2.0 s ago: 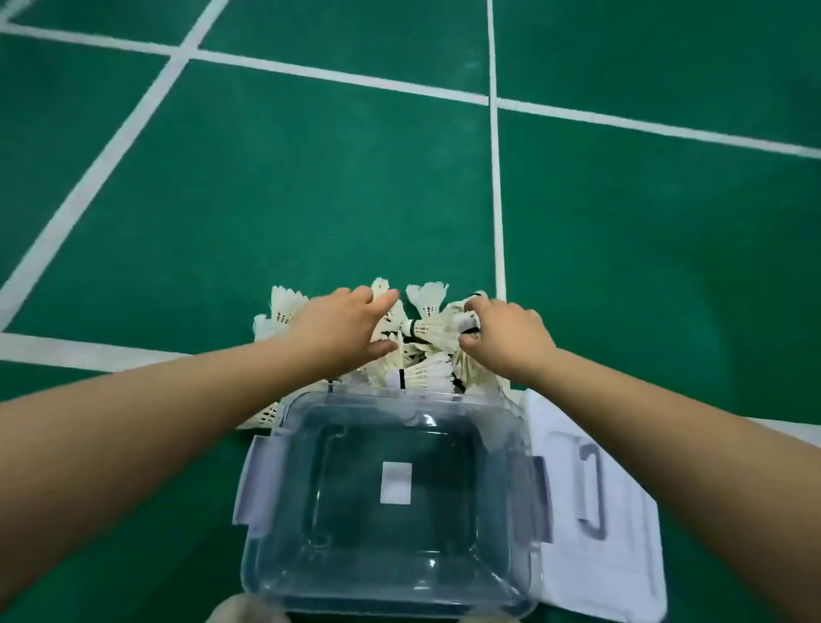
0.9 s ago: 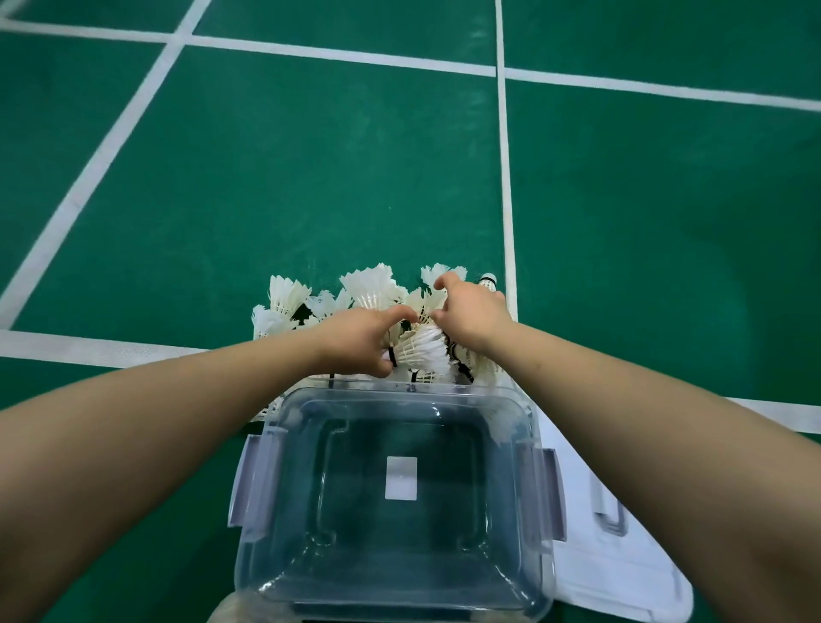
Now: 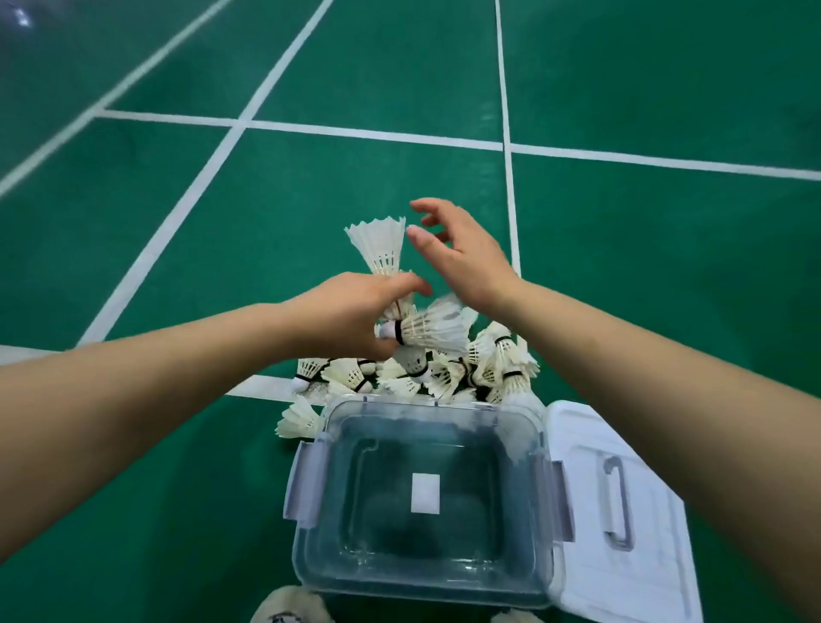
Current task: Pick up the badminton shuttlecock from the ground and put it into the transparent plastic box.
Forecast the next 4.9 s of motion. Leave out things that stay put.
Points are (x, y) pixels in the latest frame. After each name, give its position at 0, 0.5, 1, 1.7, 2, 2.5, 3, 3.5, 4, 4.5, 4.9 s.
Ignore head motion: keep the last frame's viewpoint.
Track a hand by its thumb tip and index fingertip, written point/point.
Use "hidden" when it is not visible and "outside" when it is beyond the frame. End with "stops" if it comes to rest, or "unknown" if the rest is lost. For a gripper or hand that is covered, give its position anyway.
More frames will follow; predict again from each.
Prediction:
white feather shuttlecock: (378, 247) (398, 352) (424, 418) (376, 466) (386, 455) (379, 481) stops
white feather shuttlecock: (409, 357) (409, 510) (342, 478) (338, 450) (341, 450) (364, 459) (413, 487) (429, 484) (450, 483) (417, 489) (412, 467)
white feather shuttlecock: (430, 328) (435, 484) (344, 444) (325, 414) (327, 414) (356, 425) (407, 450) (434, 454) (378, 411) (342, 418) (341, 420)
white feather shuttlecock: hidden hidden hidden (283, 420) (284, 421) (312, 425) (362, 444) (384, 457) (339, 429) (310, 437) (306, 439)
left hand: (397, 336)/(431, 287) (385, 471)/(434, 412) (309, 465)/(335, 412) (306, 451)/(318, 392) (310, 449)/(321, 395) (332, 455)/(341, 406) (377, 477)/(392, 445) (412, 489)/(418, 443) (365, 452)/(360, 410) (333, 458)/(333, 416) (334, 464)/(334, 418)
right hand: (408, 227)/(409, 203) (406, 365)/(418, 357) (428, 414)/(448, 419) (398, 466)/(395, 481) (391, 474)/(387, 465) (416, 424)/(416, 418) (451, 414)/(432, 430) (401, 499)/(413, 449) (431, 488)/(448, 463) (426, 475)/(424, 484) (418, 502)/(405, 489)

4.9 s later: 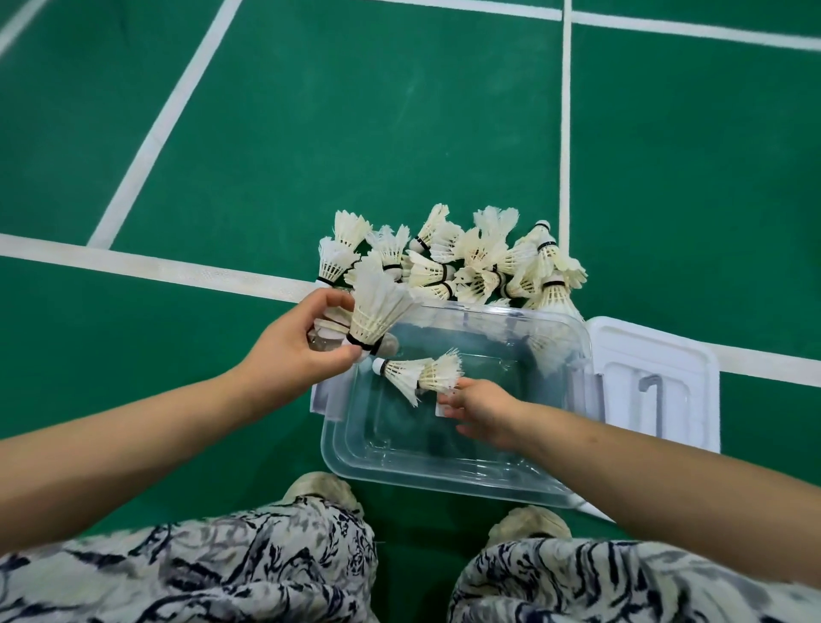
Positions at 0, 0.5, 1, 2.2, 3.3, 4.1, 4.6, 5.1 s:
white feather shuttlecock: (375, 310) (400, 335) (438, 349) (481, 366) (467, 372) stops
white feather shuttlecock: (336, 329) (352, 352) (390, 353) (410, 354) (453, 386) (521, 387) (508, 369) (486, 366)
left hand: (367, 356)/(365, 311) (386, 379)/(385, 336) (410, 379)/(423, 348) (410, 360)/(416, 328) (429, 368)/(471, 370) (449, 365)/(472, 314) (436, 364)/(460, 313) (420, 363)/(442, 315)
right hand: (445, 404)/(431, 392) (430, 396)/(447, 373) (453, 361)/(459, 317) (500, 366)/(489, 373) (451, 347)/(420, 316) (510, 344)/(511, 356) (531, 362)/(518, 360) (495, 355)/(496, 361)

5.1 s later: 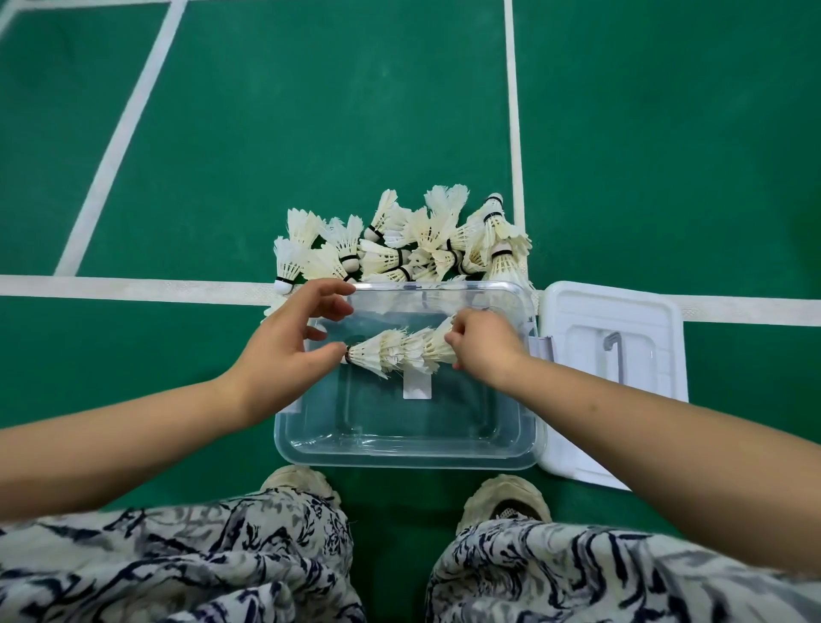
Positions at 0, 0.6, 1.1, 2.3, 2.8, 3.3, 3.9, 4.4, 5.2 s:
white feather shuttlecock: (504, 266) (504, 266) hidden (503, 264) (445, 287) (417, 382) (425, 386) (408, 317) hidden
white feather shuttlecock: (508, 236) (508, 236) hidden (505, 206) (426, 215) hidden hidden hidden hidden
left hand: (346, 343)/(361, 294) (346, 346)/(364, 294) (394, 275)/(406, 221) (364, 294)/(382, 241) (384, 329)/(396, 232) (378, 375)/(397, 314) (389, 373)/(403, 342) (383, 332)/(373, 301) (376, 351)/(379, 287)
right hand: (448, 331)/(451, 337) (446, 347)/(457, 340) (458, 239)/(466, 239) (500, 220)/(510, 187) (419, 243)/(419, 199) (372, 343)/(367, 254) (373, 345)/(380, 267) (416, 304)/(436, 277) (489, 338)/(473, 332)

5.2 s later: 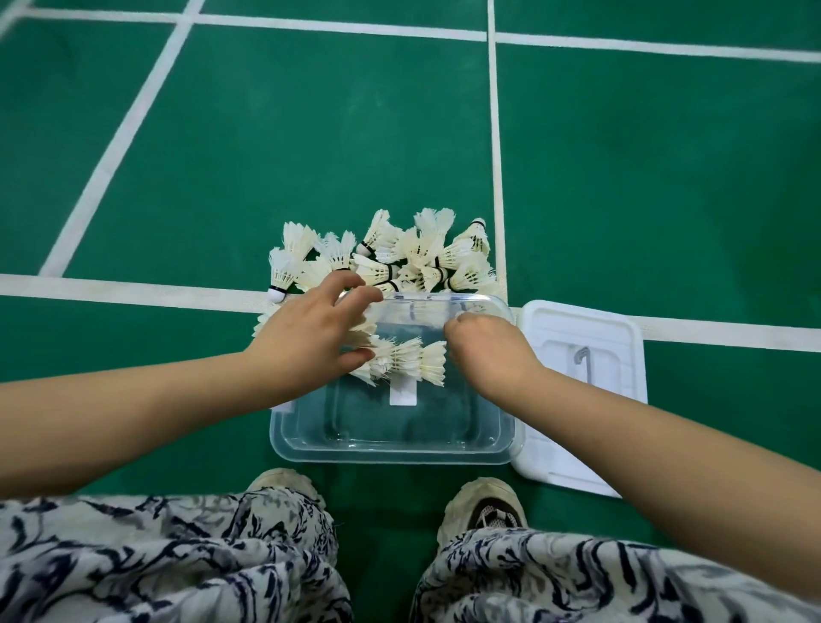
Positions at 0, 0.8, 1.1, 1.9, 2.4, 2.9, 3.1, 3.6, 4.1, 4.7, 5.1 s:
white feather shuttlecock: hidden hidden (444, 354) (453, 375) (445, 360) (446, 356) stops
white feather shuttlecock: hidden (348, 340) (348, 349) (356, 370) (356, 367) (366, 376) (367, 374) (363, 389) (347, 424) (355, 425) (355, 416)
left hand: (370, 353)/(375, 295) (356, 361)/(361, 308) (355, 371)/(367, 308) (368, 390)/(387, 317) (372, 384)/(389, 313) (373, 397)/(392, 320) (374, 402)/(387, 327) (375, 413)/(384, 336) (342, 398)/(363, 343) (339, 399)/(359, 351) (363, 314)/(380, 289)
right hand: (473, 347)/(458, 341) (460, 346)/(441, 335) (462, 356)/(447, 337) (451, 363)/(445, 361) (454, 362)/(430, 341) (455, 349)/(444, 320) (386, 387)/(379, 381) (373, 387)/(377, 405) (368, 420)/(369, 432) (362, 429)/(373, 433) (350, 320)/(352, 335)

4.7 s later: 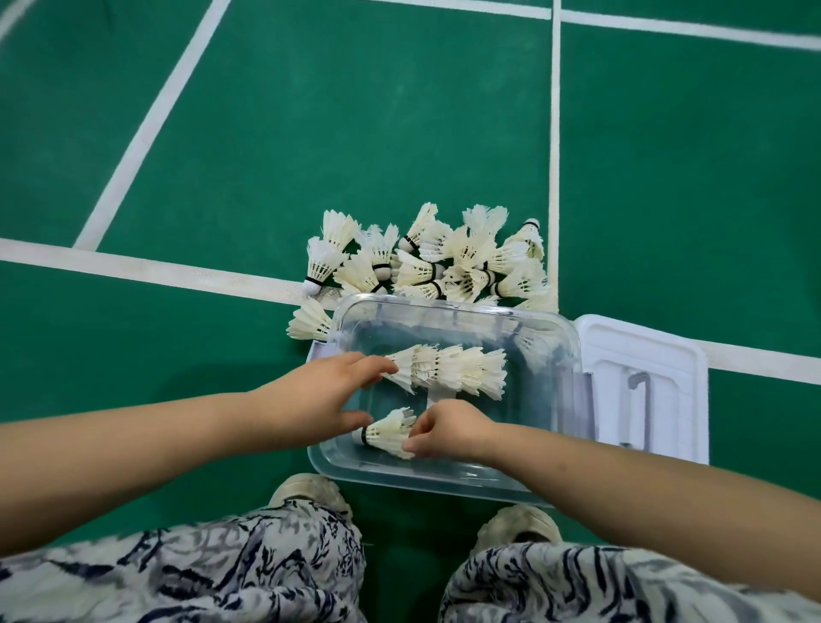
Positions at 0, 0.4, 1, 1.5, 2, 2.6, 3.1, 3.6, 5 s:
white feather shuttlecock: hidden hidden (473, 283) (473, 283) (447, 267) (446, 320) (430, 389) (450, 407) (427, 435)
white feather shuttlecock: hidden hidden (478, 244) (479, 250) (471, 225) (458, 256) (444, 308) (427, 320) (433, 386)
left hand: (381, 414)/(405, 362) (418, 327)/(436, 299) (462, 278)/(489, 215) (455, 254)/(460, 255) (446, 224)/(451, 227) (429, 258)/(436, 261) (420, 324)/(419, 328) (402, 321)/(410, 320) (404, 391)/(410, 383)
right hand: (398, 442)/(408, 445) (400, 329)/(402, 347) (451, 314)/(450, 332) (453, 316)/(455, 334) (459, 310)/(454, 328) (446, 324)/(453, 261) (424, 372)/(413, 339) (455, 412)/(460, 407) (455, 396)/(458, 356)

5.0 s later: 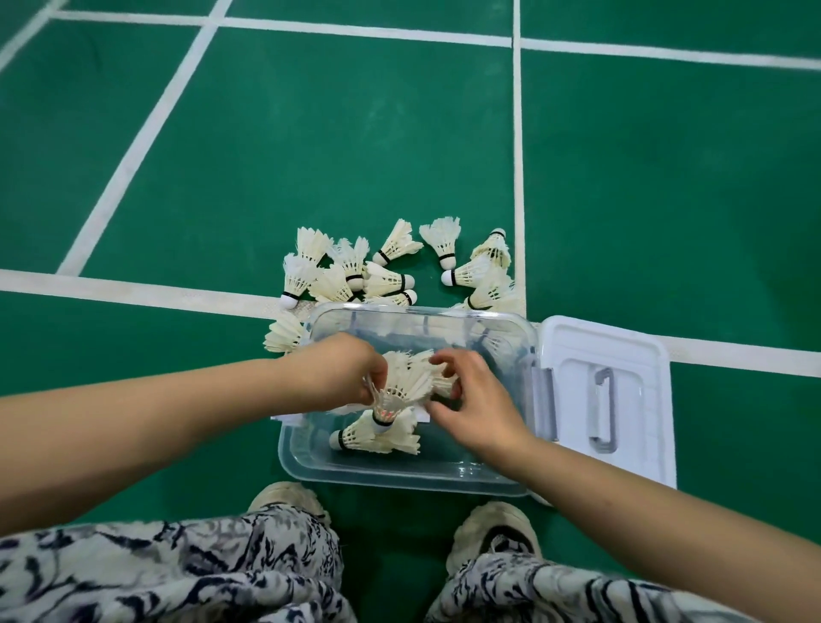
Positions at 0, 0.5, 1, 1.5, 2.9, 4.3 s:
white feather shuttlecock: (400, 388) (447, 394) (435, 421) (410, 434) (415, 427) (415, 427)
white feather shuttlecock: hidden (390, 386) (381, 377) (367, 398) (458, 409) (440, 423)
left hand: (374, 394)/(380, 387) (376, 379)/(421, 318) (363, 372)/(402, 319) (357, 366)/(408, 330) (405, 378)/(434, 361) (355, 349)/(382, 319)
right hand: (422, 397)/(424, 358) (444, 401)/(446, 398) (452, 420)/(445, 432) (431, 442)/(427, 453) (475, 398)/(472, 403) (418, 353)/(430, 372)

